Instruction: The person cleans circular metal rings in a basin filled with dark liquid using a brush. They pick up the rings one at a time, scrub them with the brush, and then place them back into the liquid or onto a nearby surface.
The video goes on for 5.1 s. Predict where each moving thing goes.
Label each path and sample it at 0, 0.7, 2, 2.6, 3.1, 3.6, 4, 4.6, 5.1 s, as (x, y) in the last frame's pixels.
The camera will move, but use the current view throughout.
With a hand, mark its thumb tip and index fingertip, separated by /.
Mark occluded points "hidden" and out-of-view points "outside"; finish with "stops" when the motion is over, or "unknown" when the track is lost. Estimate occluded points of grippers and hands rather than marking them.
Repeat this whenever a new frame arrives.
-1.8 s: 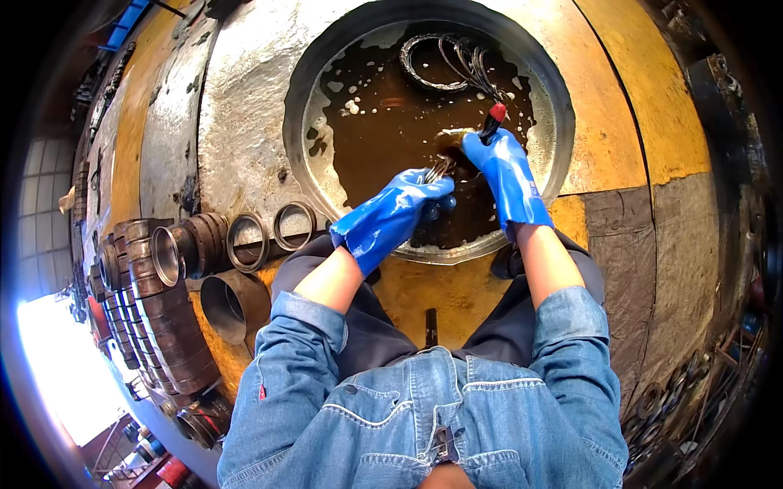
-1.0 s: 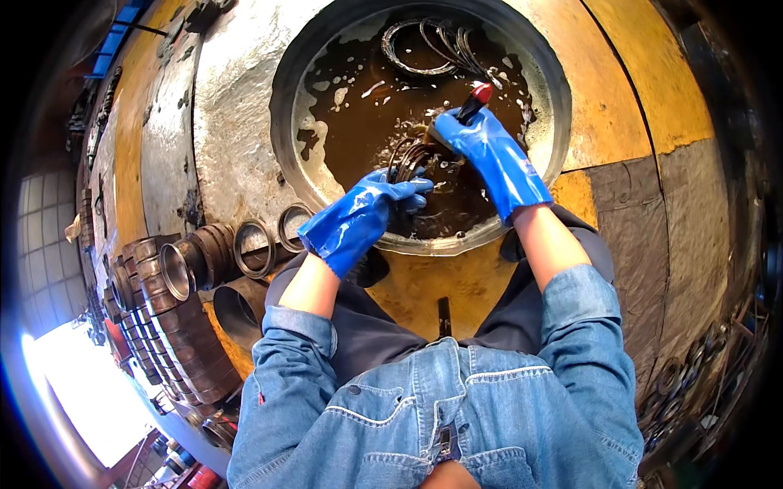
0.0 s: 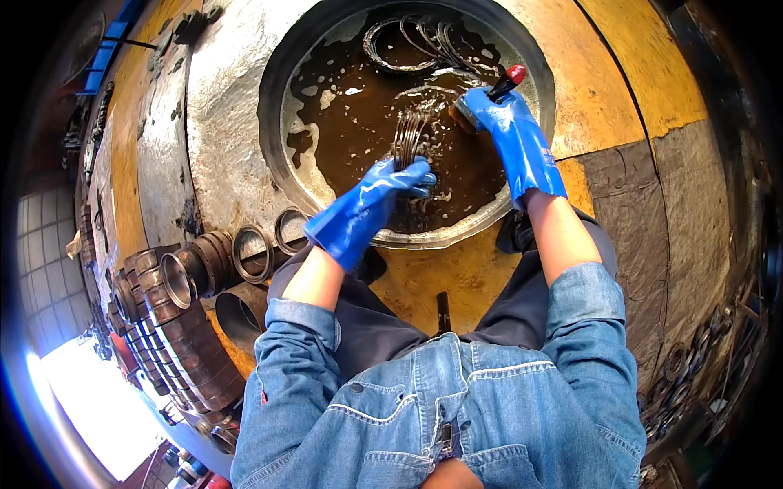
red-tipped cleaning brush: (489, 95) (413, 112) (414, 124) (437, 110) (389, 165) (430, 209) (451, 126) (427, 124) (441, 117)
bundle of thin dark metal rings: (410, 149) (385, 172) (386, 181) (382, 164) (372, 185) (384, 184) (408, 166) (397, 171) (388, 167)
left hand: (424, 162)/(427, 159) (390, 173)/(395, 159) (385, 174)/(394, 166) (387, 170)/(390, 160) (356, 147)/(382, 151) (367, 157)/(385, 157) (408, 170)/(418, 158) (403, 175)/(408, 155) (394, 176)/(406, 179)
right hand: (471, 98)/(470, 110) (384, 128)/(390, 141) (393, 137)/(406, 151) (423, 121)/(426, 129) (377, 165)/(376, 159) (430, 212)/(425, 206) (425, 122)/(436, 136) (407, 137)/(409, 147) (422, 130)/(426, 140)

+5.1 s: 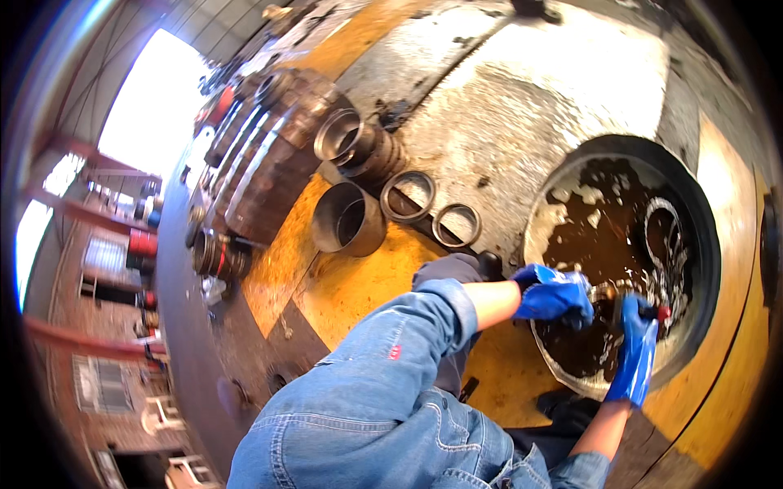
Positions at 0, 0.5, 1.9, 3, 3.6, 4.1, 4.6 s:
red-tipped cleaning brush: (636, 308) (668, 334) (627, 291) (612, 284) (627, 290) (665, 323) (638, 301)
bundle of thin dark metal rings: (593, 301) (615, 316) (579, 296) (572, 287) (583, 292) (611, 302) (576, 287)
left hand: (592, 311)/(589, 317) (608, 336)/(616, 327) (582, 303)/(589, 297) (580, 291)/(584, 287) (582, 299)/(589, 295) (606, 315)/(606, 316) (582, 292)/(587, 284)
right hand: (622, 302)/(614, 307) (655, 324)/(655, 320) (614, 286)/(609, 295) (601, 275)/(598, 285) (615, 285)/(610, 294) (654, 308)/(647, 311) (620, 285)/(614, 292)

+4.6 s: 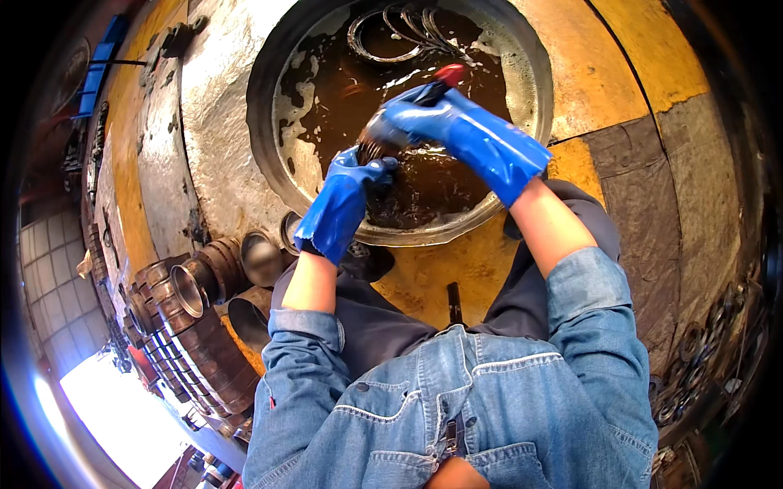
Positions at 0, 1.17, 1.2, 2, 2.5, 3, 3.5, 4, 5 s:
red-tipped cleaning brush: (418, 103) (470, 78) (474, 76) (418, 104) (405, 106) (471, 79) (400, 115) (385, 127) (454, 90)
bundle of thin dark metal rings: (377, 165) (402, 143) (401, 136) (370, 164) (372, 173) (399, 133) (374, 180) (373, 191) (376, 162)
left hand: (383, 161)/(383, 149) (404, 151)/(409, 144) (405, 149)/(408, 137) (374, 171)/(376, 156) (380, 165)/(384, 154) (406, 151)/(412, 141) (377, 164)/(383, 153) (375, 173)/(378, 158) (382, 158)/(387, 155)
right hand: (383, 121)/(391, 130) (455, 97)/(463, 108) (460, 96)/(468, 107) (396, 108)/(400, 120) (384, 117)/(383, 131) (458, 96)/(462, 104) (374, 126)/(375, 133) (373, 127)/(377, 143) (419, 95)/(414, 112)

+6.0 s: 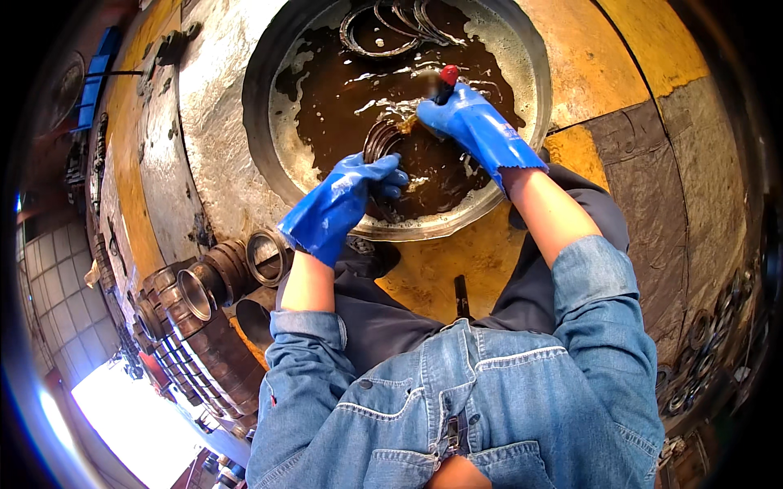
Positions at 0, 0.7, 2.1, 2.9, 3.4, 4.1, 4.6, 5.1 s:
red-tipped cleaning brush: (438, 97) (418, 84) (479, 73) (401, 106) (432, 79) (401, 143) (329, 101) (329, 101)
bundle of thin dark metal rings: (387, 156) (373, 154) (388, 136) (376, 162) (356, 136) (348, 133) (341, 142) (367, 122)
left hand: (388, 166)/(397, 163) (378, 155)/(382, 148) (388, 145)/(399, 141) (379, 166)/(387, 161) (333, 123)/(352, 115) (339, 122)/(361, 115) (307, 122)/(330, 112) (316, 118)/(345, 105)
right hand: (425, 107)/(436, 112) (375, 114)/(387, 129) (455, 80)/(458, 98) (393, 121)/(403, 124) (408, 93)/(421, 95) (380, 150)/(391, 158) (440, 92)/(453, 84) (402, 129)/(415, 137)

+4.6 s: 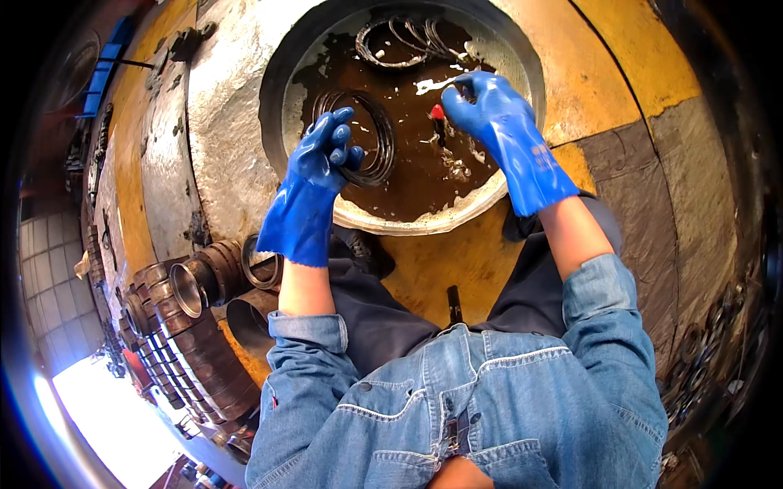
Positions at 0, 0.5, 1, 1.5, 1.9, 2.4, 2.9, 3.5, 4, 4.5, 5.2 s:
bundle of thin dark metal rings: (355, 138) (382, 120) (367, 109) (393, 97) (393, 96) (364, 111) (379, 98) (384, 100) (382, 99) (377, 103) (375, 106)
left hand: (325, 116)/(347, 110) (336, 110)/(365, 102) (321, 110)/(339, 105) (357, 112)/(366, 106) (359, 112)/(368, 103) (312, 112)/(334, 94) (321, 104)/(331, 87) (356, 119)/(361, 103) (343, 116)/(353, 94) (326, 114)/(351, 97) (323, 119)/(343, 105)
right hand: (449, 99)/(461, 94) (414, 128)/(424, 139) (424, 98)/(416, 105) (442, 73)/(437, 76) (454, 57)/(444, 58) (480, 27)/(454, 29) (425, 69)/(400, 82) (422, 80)/(421, 86) (428, 70)/(427, 77) (428, 77)/(425, 82) (423, 83)/(431, 104)

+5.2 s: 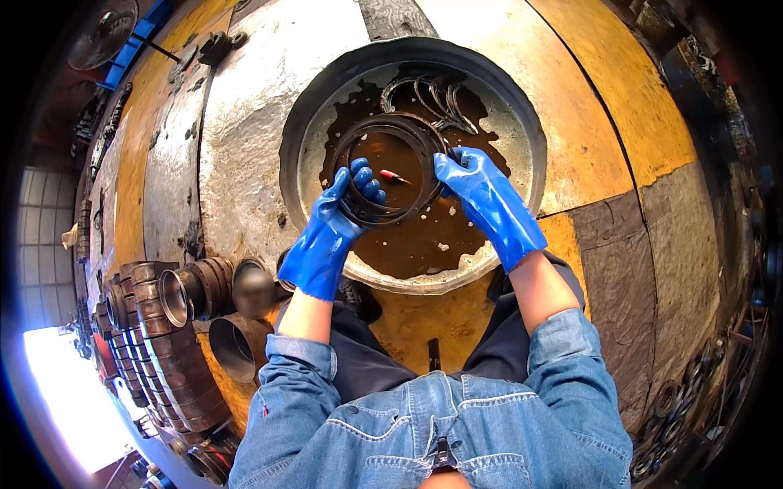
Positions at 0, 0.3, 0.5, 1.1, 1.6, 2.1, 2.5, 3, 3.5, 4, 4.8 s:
bundle of thin dark metal rings: (388, 169) (386, 171) (386, 169) (371, 171) (373, 161) (392, 177) (402, 173) (404, 189) (203, 258) (279, 403) hidden
small bunch of metal snap rings: hidden hidden hidden (469, 119) (479, 130) (469, 130) (479, 121) (459, 129) (475, 126) (485, 181) (456, 182)
left hand: (338, 171)/(358, 161) (340, 172)/(355, 166) (342, 171)/(354, 165) (339, 172)/(346, 163) (323, 168)/(338, 154) (358, 170)/(368, 163) (372, 172)/(380, 162) (380, 181)/(385, 167) (189, 264)/(193, 252) (253, 399)/(255, 388) (204, 347)/(203, 333)
right hand: (436, 157)/(439, 175) (434, 162)/(441, 179) (441, 156)/(450, 169) (512, 109)/(490, 101) (462, 127)/(444, 134) (444, 147)/(437, 150) (458, 138)/(454, 140) (477, 130)/(472, 127) (469, 139)/(462, 131) (495, 166)/(485, 163) (432, 207)/(426, 206)

